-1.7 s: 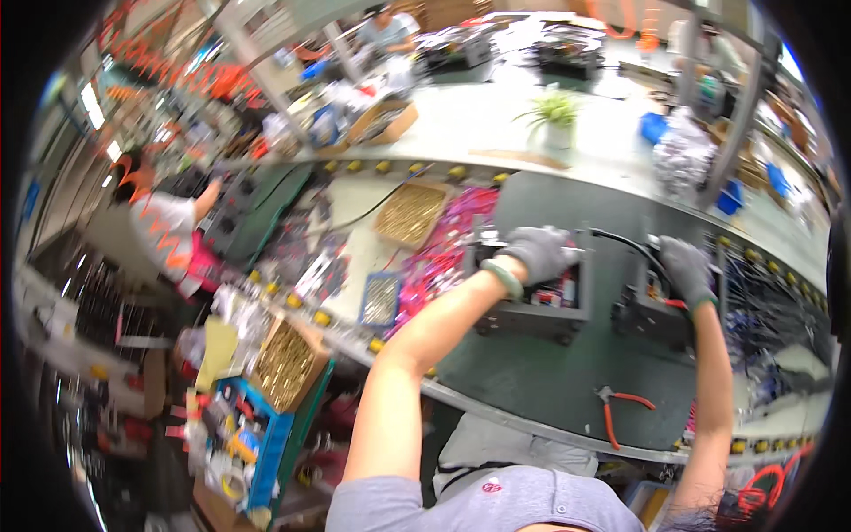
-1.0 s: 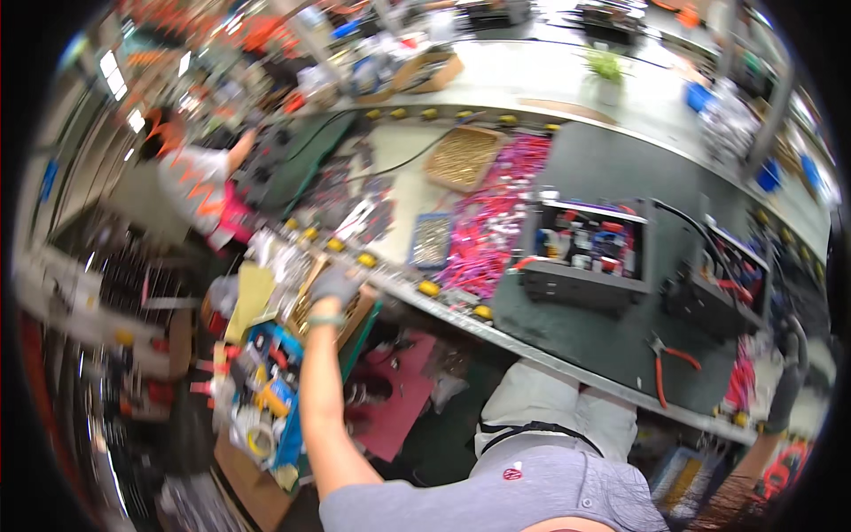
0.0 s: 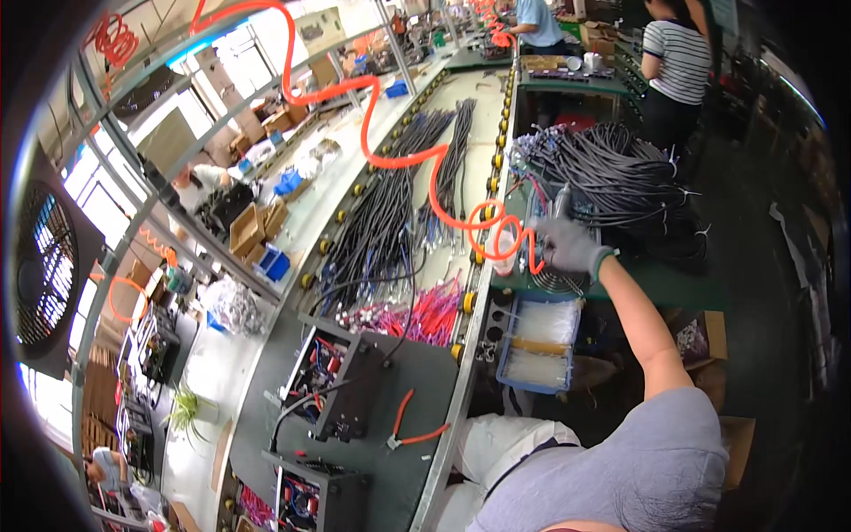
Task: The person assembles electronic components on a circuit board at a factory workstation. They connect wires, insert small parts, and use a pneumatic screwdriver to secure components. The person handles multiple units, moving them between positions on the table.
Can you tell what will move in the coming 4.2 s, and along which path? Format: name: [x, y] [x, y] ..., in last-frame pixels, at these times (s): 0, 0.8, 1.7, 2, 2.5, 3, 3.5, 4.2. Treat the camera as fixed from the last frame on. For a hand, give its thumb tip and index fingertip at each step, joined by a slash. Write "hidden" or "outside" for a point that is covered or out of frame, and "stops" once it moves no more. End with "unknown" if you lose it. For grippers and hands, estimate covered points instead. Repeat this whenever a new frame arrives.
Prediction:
pneumatic screwdriver: [560, 213] [497, 281] [413, 415] [392, 410] [385, 406] [356, 405] [289, 411] [283, 457]
left hand: [306, 527]/[308, 523] outside/[290, 528] [424, 463]/[438, 459] [407, 449]/[417, 448] [374, 452]/[391, 459] [362, 478]/[379, 478] [348, 523]/[382, 512] [299, 521]/[302, 521]
right hand: [546, 250]/[534, 234] [459, 277]/[472, 277] [408, 434]/[395, 399] [380, 447]/[365, 422] [359, 454]/[346, 434] [354, 467]/[327, 445] [287, 430]/[274, 420] [281, 471]/[272, 469]

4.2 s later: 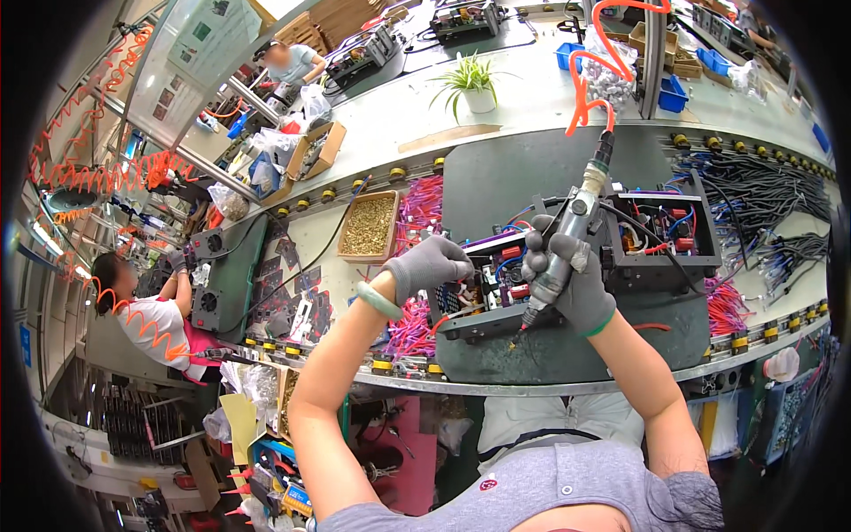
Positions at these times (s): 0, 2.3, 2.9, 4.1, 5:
pneumatic screwdriver: [572, 233] [452, 209] [634, 337] [630, 303] [626, 295]
red wire with white sleeve: [443, 321] [443, 321] [443, 321] [427, 313] [459, 283]
left hand: [464, 265]/[463, 266] [424, 258]/[427, 248] [510, 344]/[532, 346] [424, 306]/[422, 301] [464, 283]/[470, 290]
right hand: [556, 239]/[540, 223] [435, 250]/[434, 220] [578, 371]/[589, 294] [597, 322]/[597, 251] [585, 312]/[582, 259]

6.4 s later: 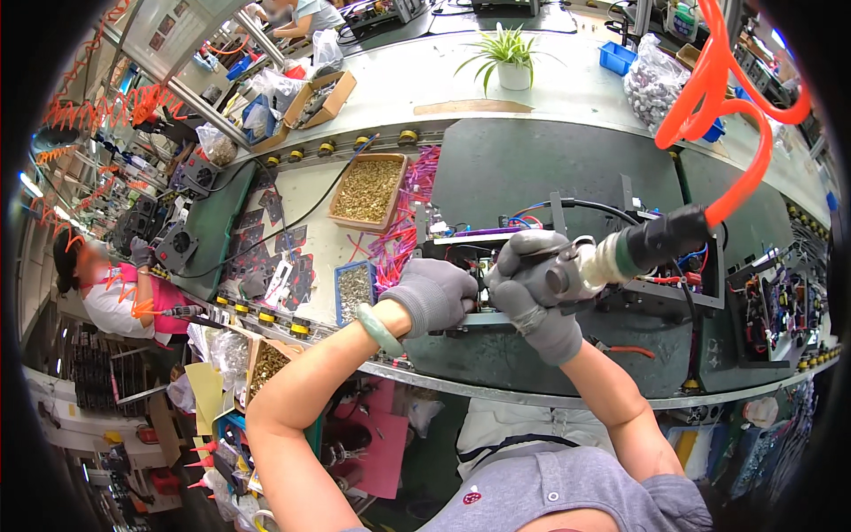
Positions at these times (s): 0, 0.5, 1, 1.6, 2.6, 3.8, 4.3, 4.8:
pneumatic screwdriver: [572, 275] [459, 249] [612, 302] [749, 406] [774, 412] [765, 367] [769, 344] [714, 237]
left hand: [465, 302]/[461, 301] [466, 298]/[465, 287] [406, 350]/[420, 344] [624, 348]/[635, 361] [694, 251]/[688, 240] [647, 225]/[639, 220] [651, 244]/[641, 246] [643, 260]/[631, 244]
right hand: [492, 293]/[517, 242] [433, 286]/[438, 251] [511, 349]/[515, 279] [719, 404]/[736, 356] [767, 402]/[776, 368] [752, 360]/[757, 328] [762, 334]/[763, 305] [715, 216]/[703, 215]

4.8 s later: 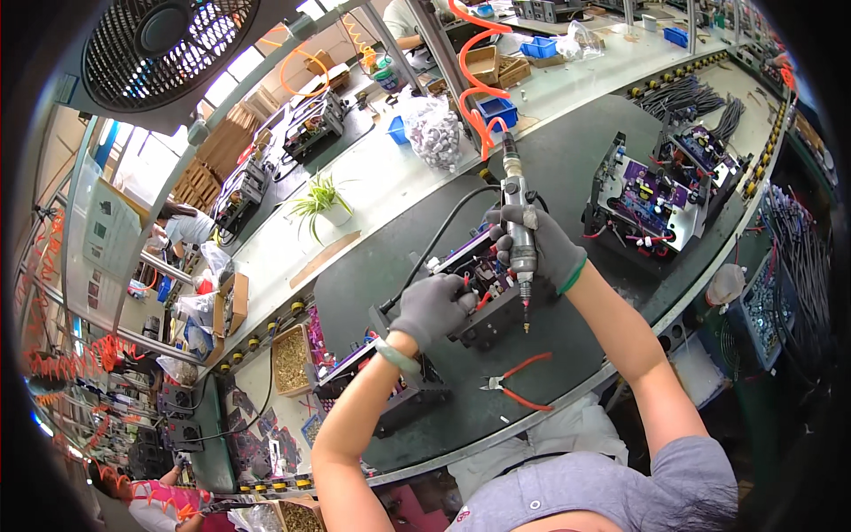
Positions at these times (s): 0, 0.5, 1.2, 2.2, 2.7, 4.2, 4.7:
pneumatic screwdriver: [519, 226] [523, 228] [551, 208] [505, 193] [441, 207] [629, 304] [632, 306]
left hand: [471, 299]/[460, 291] [472, 286]/[461, 284] [466, 285]/[465, 284] [468, 284]/[469, 283] [391, 277]/[398, 267] [499, 323]/[503, 312] [494, 277]/[495, 271]
right hand: [502, 212]/[496, 219] [513, 210]/[502, 216] [535, 208]/[519, 188] [466, 222]/[474, 197] [430, 242]/[426, 220] [612, 304]/[604, 252] [620, 308]/[619, 248]

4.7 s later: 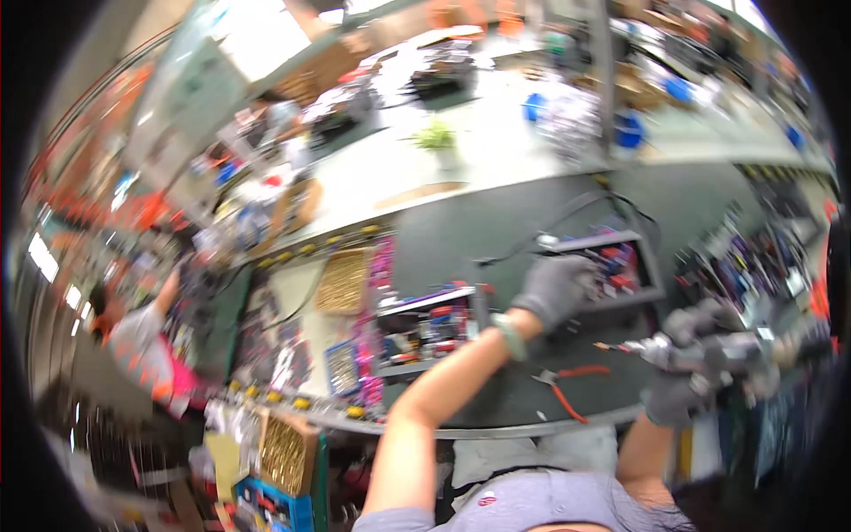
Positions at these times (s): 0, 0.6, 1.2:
pneumatic screwdriver: [718, 352] [729, 339] [705, 268]
left hand: [590, 279]/[591, 274] [573, 291]/[564, 285] [573, 308]/[564, 306]
right hand: [713, 348]/[722, 299] [707, 339]/[710, 296] [669, 263]/[675, 238]

